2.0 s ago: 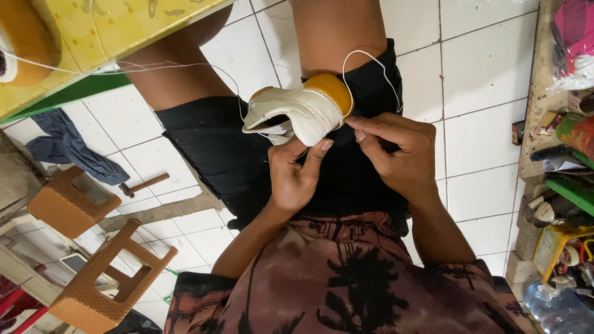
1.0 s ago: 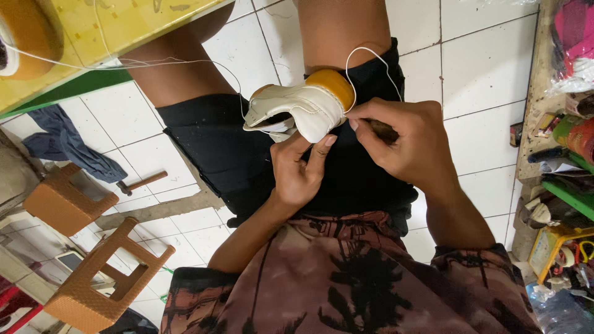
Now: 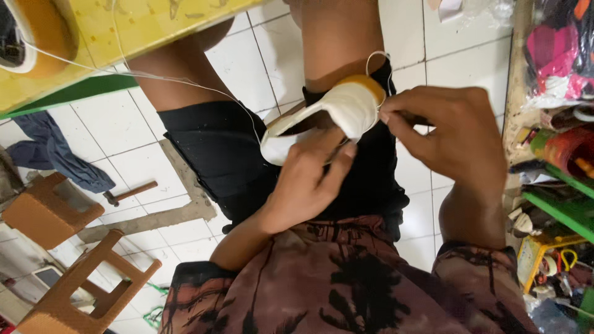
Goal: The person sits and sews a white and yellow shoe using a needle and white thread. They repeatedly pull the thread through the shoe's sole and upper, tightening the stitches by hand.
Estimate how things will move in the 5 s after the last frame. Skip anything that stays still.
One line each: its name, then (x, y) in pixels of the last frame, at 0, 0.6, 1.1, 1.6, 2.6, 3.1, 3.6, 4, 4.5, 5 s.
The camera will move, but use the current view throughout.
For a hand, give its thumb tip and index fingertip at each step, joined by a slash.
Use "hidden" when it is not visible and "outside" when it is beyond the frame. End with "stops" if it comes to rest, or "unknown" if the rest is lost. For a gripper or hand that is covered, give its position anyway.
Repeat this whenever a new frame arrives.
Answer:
white shoe with yellow sole: (329, 116) (337, 114) (334, 112) (336, 110) (335, 112) (336, 109) (330, 106) (320, 114) (344, 133) (330, 134)
dark-handled stitching needle (awl): (407, 117) (397, 111) (395, 111) (398, 123) (403, 146) (438, 119) (408, 108) (424, 135) (411, 141) (398, 148)
white thread: (371, 58) (321, 139) (366, 62) (366, 60) (388, 110) (388, 112) (372, 88) (369, 111) (388, 127) (315, 141)
left hand: (350, 146)/(346, 158) (334, 144)/(331, 156) (339, 125)/(342, 135) (336, 121)/(334, 148) (352, 117)/(333, 132) (339, 122)/(338, 116) (338, 111)/(329, 125) (320, 107)/(320, 118) (347, 132)/(347, 132) (287, 149)/(284, 173)
right hand: (389, 111)/(383, 109) (396, 112)/(384, 110) (384, 112)/(381, 112) (382, 105)/(378, 116) (413, 126)/(416, 124) (416, 113)/(414, 122) (367, 93)/(369, 89) (393, 142)/(408, 146) (428, 113)/(429, 76) (340, 149)/(355, 89)

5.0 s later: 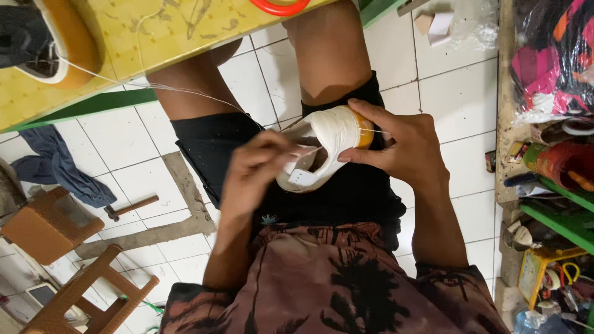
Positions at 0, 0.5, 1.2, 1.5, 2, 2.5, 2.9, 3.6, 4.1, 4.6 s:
white shoe with yellow sole: (329, 142) (335, 137) (329, 133) (329, 135) (327, 134) (310, 107) stops
dark-handled stitching needle (awl): (393, 156) (380, 163) (389, 152) (393, 148) (399, 141) (390, 128) (381, 116) (382, 100) (378, 100) (370, 92)
white thread: (316, 148) (370, 142) (359, 143) (358, 144) (367, 125) (365, 78) (355, 78) (356, 80) (353, 79) (337, 100)
left hand: (289, 155)/(287, 177) (331, 149)/(336, 127) (327, 149)/(339, 135) (319, 153)/(329, 149) (317, 147)/(328, 140) (327, 125)/(324, 116) (333, 130)/(329, 121) (329, 135)/(323, 131) (332, 133)/(325, 135) (335, 130)/(320, 134)
right hand: (339, 156)/(351, 101) (347, 163)/(374, 155) (345, 151)/(374, 161) (346, 153)/(377, 167) (355, 147)/(380, 118) (413, 105)/(404, 95) (354, 106)/(346, 95) (355, 93)/(343, 87) (357, 96)/(344, 91) (354, 92)/(348, 98)

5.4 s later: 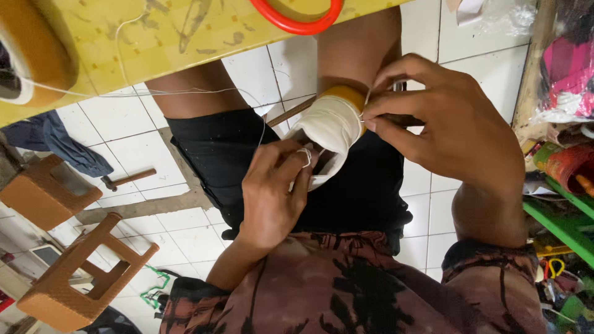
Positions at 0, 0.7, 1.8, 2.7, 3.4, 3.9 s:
dark-handled stitching needle (awl): (394, 120) (401, 130) hidden (435, 145) (418, 141) (448, 161)
white thread: (305, 156) (372, 106) (385, 120) (384, 135) (378, 113) (383, 132)
left hand: (307, 160)/(311, 155) (337, 140)/(331, 161) (337, 141)/(339, 147) (342, 144)/(340, 141) (323, 172)/(333, 163) (335, 168)/(329, 165)
right hand: (372, 121)/(363, 114) (375, 129)/(370, 125) (429, 111)/(413, 126) (411, 142)/(405, 151) (388, 115)/(379, 105) (427, 164)/(433, 174)

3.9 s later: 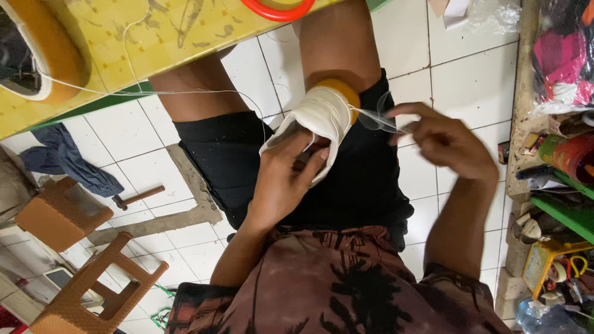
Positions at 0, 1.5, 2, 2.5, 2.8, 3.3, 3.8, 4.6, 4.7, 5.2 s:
dark-handled stitching needle (awl): (436, 139) hidden hidden hidden hidden hidden (428, 141) (383, 120) (383, 120) (380, 115)
white thread: (369, 114) (359, 113) (346, 107) (343, 113) (344, 114) (363, 97) (370, 82) (362, 89) stops
left hand: (325, 149)/(320, 148) (312, 135)/(316, 120) (317, 133)/(318, 130) (318, 137)/(318, 144) (314, 138)/(320, 144) (317, 133)/(321, 137) (327, 138)/(327, 139) (322, 136)/(307, 153) (322, 135)/(302, 156) (327, 138)/(322, 138)
right hand: (416, 144)/(424, 154) (346, 131)/(360, 107) (339, 125)/(348, 103) (335, 124)/(351, 120) (337, 123)/(355, 115) (391, 85)/(413, 66) (414, 106)/(403, 132) (359, 110)/(346, 103) stops

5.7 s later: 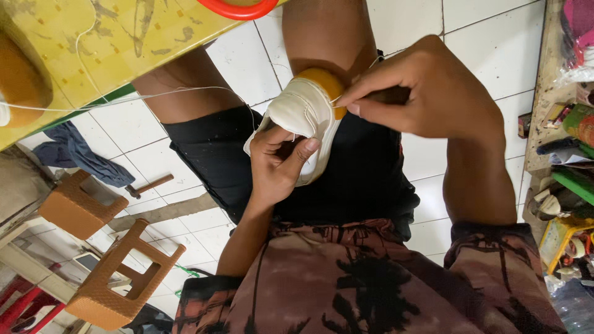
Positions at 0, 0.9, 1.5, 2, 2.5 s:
dark-handled stitching needle (awl): (382, 96) (361, 111) (369, 110) (364, 112) (345, 115)
white thread: (336, 99) (253, 126) (274, 158) (231, 137) (238, 143)
left hand: (317, 139)/(302, 152) (325, 139)/(314, 149) (276, 169)/(280, 164) (299, 136)/(293, 161) (307, 130)/(288, 164)
right hand: (351, 105)/(337, 102) (344, 105)/(358, 116) (355, 111)/(355, 114) (353, 112)/(363, 116) (347, 114)/(361, 118)

